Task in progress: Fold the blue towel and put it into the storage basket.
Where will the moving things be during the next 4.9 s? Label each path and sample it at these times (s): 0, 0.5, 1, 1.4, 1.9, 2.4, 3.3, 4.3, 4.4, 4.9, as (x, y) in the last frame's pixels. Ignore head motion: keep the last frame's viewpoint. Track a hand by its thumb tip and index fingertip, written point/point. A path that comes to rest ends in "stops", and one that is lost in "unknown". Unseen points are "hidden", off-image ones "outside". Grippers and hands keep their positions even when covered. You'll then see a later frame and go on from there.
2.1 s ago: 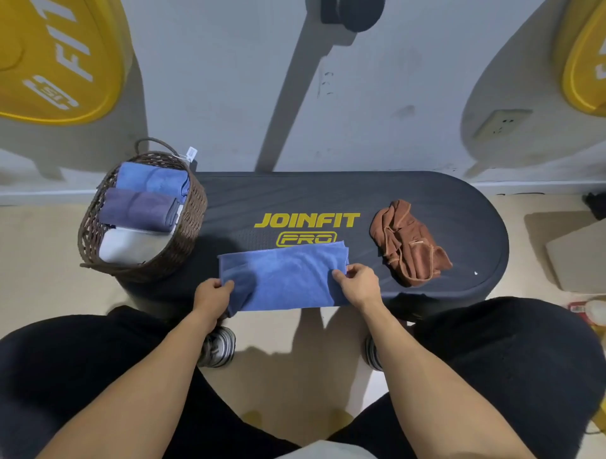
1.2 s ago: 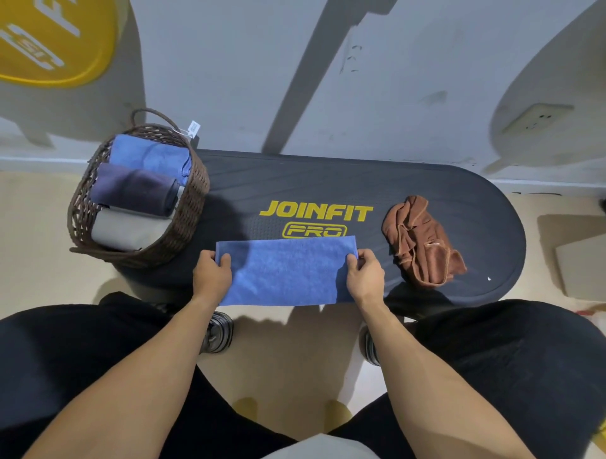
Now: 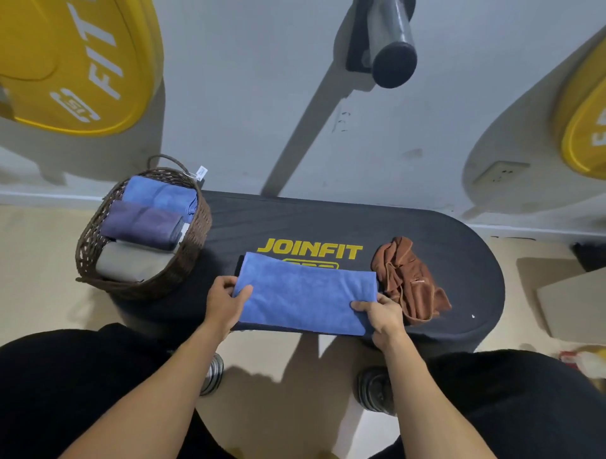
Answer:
blue towel: (305, 296) (309, 305) (287, 295) (279, 301) (275, 300) (282, 294) (301, 287) (305, 268) (303, 271) (308, 281)
left hand: (249, 289)/(240, 286) (262, 299)/(266, 290) (295, 298)/(292, 291) (259, 297)/(262, 295) (254, 297)/(236, 297) (266, 306)/(255, 297) (310, 285)/(311, 281) (313, 264)/(315, 254) (309, 257)/(309, 251) (304, 255)/(305, 253)
right hand: (348, 308)/(356, 298) (354, 308)/(361, 310) (290, 318)/(292, 305) (290, 320)/(297, 303) (285, 322)/(287, 304) (289, 319)/(296, 292) (309, 299)/(313, 268) (310, 275)/(325, 259) (314, 285)/(331, 273) (326, 293)/(331, 253)

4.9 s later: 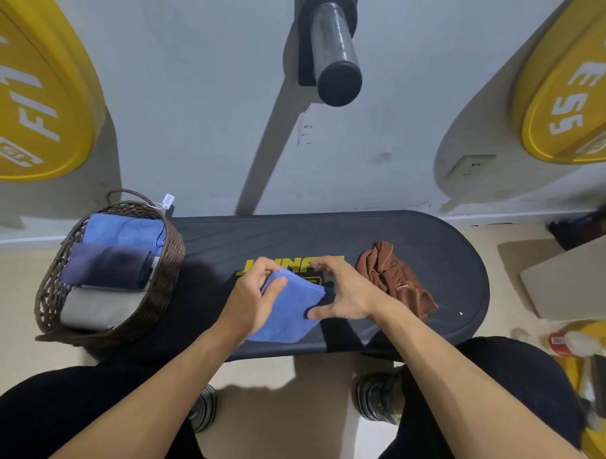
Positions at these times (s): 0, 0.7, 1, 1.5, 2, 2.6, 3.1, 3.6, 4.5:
blue towel: (287, 307) (298, 327) (300, 320) (298, 312) (296, 312) (296, 313) (305, 303) (271, 314) (92, 300)
left hand: (280, 279)/(281, 278) (279, 281)/(272, 284) (282, 308)/(283, 305) (286, 345)/(291, 321) (279, 304)/(268, 303) (275, 300)/(251, 305) (299, 287)/(289, 296) (264, 274)/(266, 276) (63, 275)/(56, 280)
right hand: (308, 316)/(309, 271) (311, 307)/(320, 305) (328, 307)/(331, 295) (320, 356)/(302, 323) (311, 314)/(319, 301) (314, 299)/(330, 302) (324, 305)/(334, 300) (254, 310)/(258, 308) (104, 293)/(119, 284)

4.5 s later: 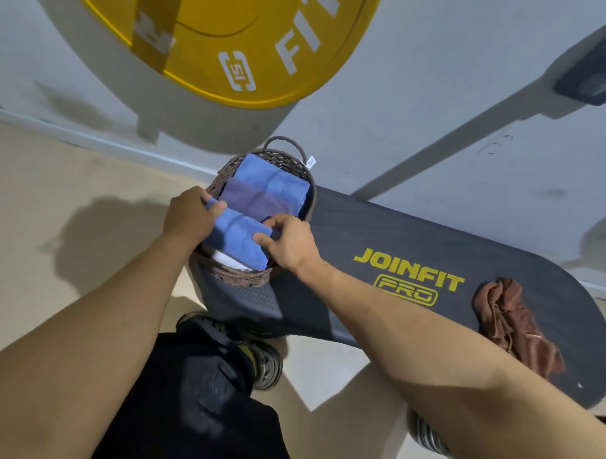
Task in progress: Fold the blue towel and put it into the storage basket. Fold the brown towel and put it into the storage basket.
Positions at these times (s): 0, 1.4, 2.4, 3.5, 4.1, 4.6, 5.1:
brown towel: (515, 326) (510, 323) (441, 299) (437, 290) (454, 297) (441, 282) (419, 283)
left hand: (221, 205)/(213, 207) (523, 353)/(505, 328) (448, 289)/(456, 286) (441, 249)/(443, 256) (483, 272)/(469, 282) (406, 255)/(394, 261) (399, 226)/(392, 209)
right hand: (257, 235)/(267, 231) (523, 351)/(529, 345) (471, 299)/(473, 300) (479, 258)/(478, 267) (482, 271)/(488, 268) (535, 238)/(522, 254) (498, 253)/(507, 251)

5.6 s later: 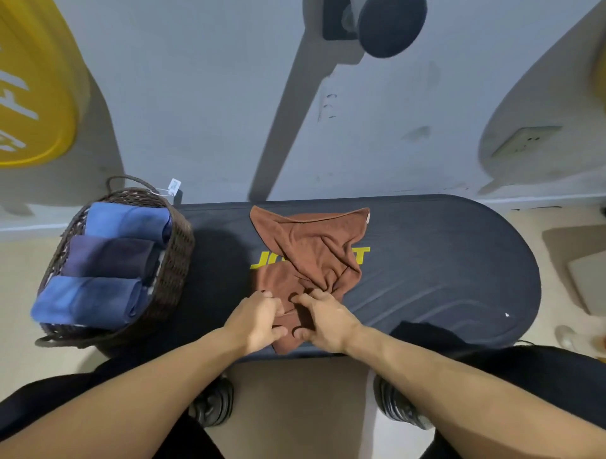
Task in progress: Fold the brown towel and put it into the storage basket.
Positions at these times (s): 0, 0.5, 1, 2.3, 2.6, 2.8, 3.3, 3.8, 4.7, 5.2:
brown towel: (307, 270) (306, 272) (304, 290) (318, 300) (318, 308) (317, 310) (312, 315) (312, 297) (317, 279) (317, 277)
left hand: (287, 329)/(283, 312) (301, 308)/(292, 313) (305, 334)/(293, 341) (299, 397)/(279, 374) (270, 399)/(242, 386) (276, 381)/(249, 376) (264, 398)/(250, 372) (255, 285)/(246, 287) (279, 292)/(266, 298) (255, 322)/(255, 326)
right hand: (297, 330)/(295, 296) (302, 319)/(303, 315) (320, 352)/(328, 332) (376, 278)/(378, 287) (390, 296)/(391, 301) (390, 307)/(395, 315) (382, 330)/(390, 336) (395, 268)/(398, 277) (357, 316)/(374, 294) (376, 304)/(380, 298)

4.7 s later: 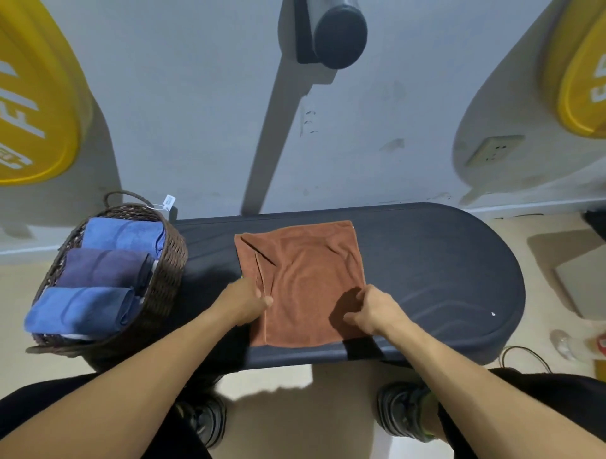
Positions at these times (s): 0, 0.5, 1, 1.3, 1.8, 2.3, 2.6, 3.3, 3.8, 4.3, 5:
brown towel: (305, 284) (305, 282) (303, 261) (305, 269) (305, 288) (298, 292) (300, 291) (293, 282) (292, 282) (291, 288) (286, 291)
left hand: (268, 298)/(256, 304) (245, 329)/(245, 333) (250, 268)/(253, 280) (243, 289)/(244, 284) (247, 327)/(255, 327) (248, 353)/(246, 349) (247, 350)/(250, 345) (232, 338)/(233, 332) (225, 314)/(224, 328) (214, 336)/(223, 338) (221, 342)/(214, 353)
right hand: (345, 319)/(362, 298) (363, 306)/(366, 300) (378, 268)/(373, 259) (400, 287)/(386, 266) (373, 302)/(374, 294) (257, 254)/(256, 244) (246, 250)/(244, 243) (263, 225)/(259, 227) (246, 225)/(245, 222) (246, 230)/(243, 229) (238, 231)/(235, 230)

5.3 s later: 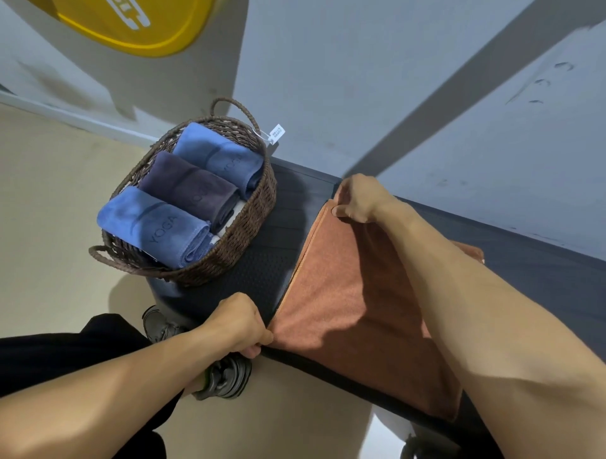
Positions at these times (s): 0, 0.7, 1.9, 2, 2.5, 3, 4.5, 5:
brown towel: (371, 305) (362, 308) (351, 300) (350, 300) (343, 299) (342, 297) (347, 287) (350, 293)
left hand: (272, 337)/(263, 336) (263, 347)/(253, 343) (312, 307)/(312, 260) (323, 283)/(312, 256) (328, 217)/(323, 207) (312, 214)/(308, 210) (376, 213)/(380, 195) (389, 290)/(398, 251)
right hand: (335, 212)/(337, 204) (316, 214)/(322, 206) (420, 249)/(440, 253) (421, 249)/(444, 259) (449, 231)/(448, 238) (442, 254)/(445, 250) (440, 261)/(451, 279) (418, 384)/(430, 383)

